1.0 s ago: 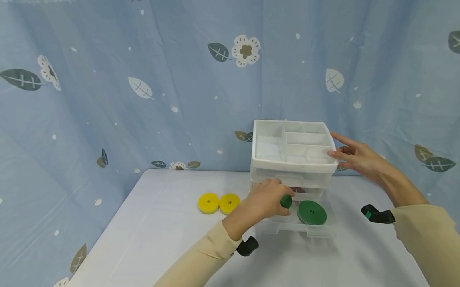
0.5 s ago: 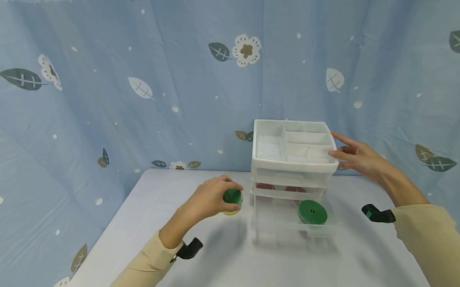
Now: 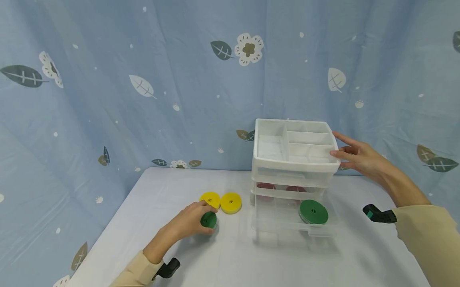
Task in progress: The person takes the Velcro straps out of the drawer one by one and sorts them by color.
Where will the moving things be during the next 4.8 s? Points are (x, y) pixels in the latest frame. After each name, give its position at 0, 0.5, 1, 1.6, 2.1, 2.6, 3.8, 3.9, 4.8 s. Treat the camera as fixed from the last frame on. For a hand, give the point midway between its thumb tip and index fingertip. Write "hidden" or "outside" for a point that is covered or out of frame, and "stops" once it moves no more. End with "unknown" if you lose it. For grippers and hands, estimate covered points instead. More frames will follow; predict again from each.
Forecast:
left hand: (213, 225) (213, 227) (211, 227) (222, 218) (270, 206) (310, 211) (322, 218) stops

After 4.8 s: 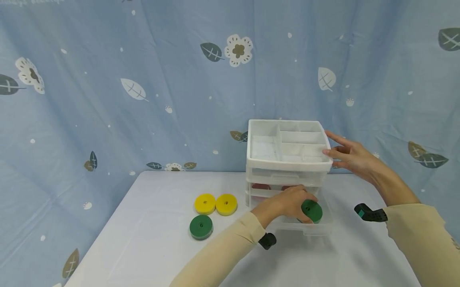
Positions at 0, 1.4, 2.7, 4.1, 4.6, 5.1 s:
green Velcro roll: (310, 211) (229, 207) (226, 226) stops
left hand: (316, 216) (234, 209) (230, 231) (267, 249) (291, 237) (286, 230)

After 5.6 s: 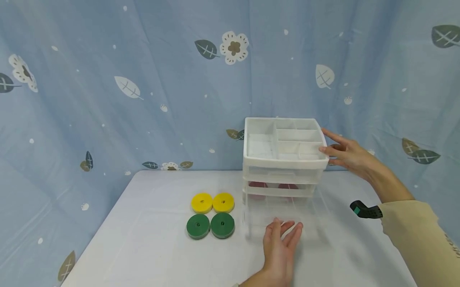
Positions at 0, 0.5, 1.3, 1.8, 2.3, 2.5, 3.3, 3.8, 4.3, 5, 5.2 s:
clear plastic drawer: (285, 210) (282, 198) (279, 188) stops
clear plastic drawer: hidden (278, 202) (278, 202) (278, 202) (277, 200) (277, 201) (278, 203) (280, 215) (283, 223) stops
left hand: (280, 221) (277, 204) (275, 191) (276, 194) (273, 203) (274, 203) (273, 206) (279, 226) (280, 238) (294, 246) (323, 251)

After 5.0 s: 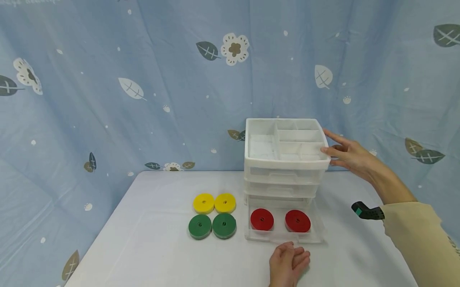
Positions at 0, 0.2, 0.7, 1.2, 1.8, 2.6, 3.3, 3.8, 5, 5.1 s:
red Velcro roll: (298, 222) (298, 222) (298, 222) (300, 221) (301, 221) (289, 213) (226, 237) (224, 253) (227, 241) (227, 241)
left hand: (295, 246) (323, 251) (312, 221) (309, 223) (308, 225) (298, 218) (235, 241) (232, 258) (234, 246) (234, 246)

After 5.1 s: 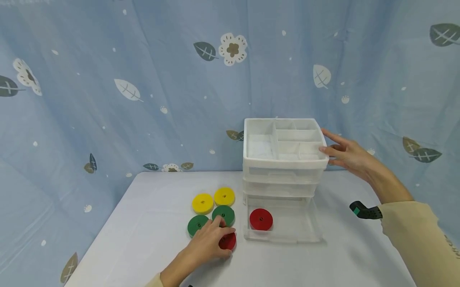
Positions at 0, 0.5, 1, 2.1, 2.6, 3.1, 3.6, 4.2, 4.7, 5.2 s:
red Velcro roll: (261, 220) (261, 220) (264, 220) (268, 216) (268, 217) (269, 216) (262, 211) (218, 225) (199, 246) (199, 253)
left hand: (233, 246) (252, 220) (273, 218) (274, 221) (274, 222) (274, 221) (269, 215) (224, 228) (205, 253) (204, 261)

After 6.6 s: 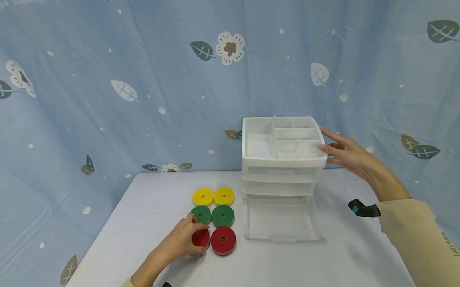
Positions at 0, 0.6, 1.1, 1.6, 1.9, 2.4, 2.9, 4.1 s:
clear plastic drawer: (282, 221) (282, 221) (282, 221) (282, 221) (282, 222) (282, 221) (281, 215) (277, 200)
left hand: (206, 244) (213, 239) (265, 253) (286, 242) (280, 239) (276, 236) (277, 227) (273, 203)

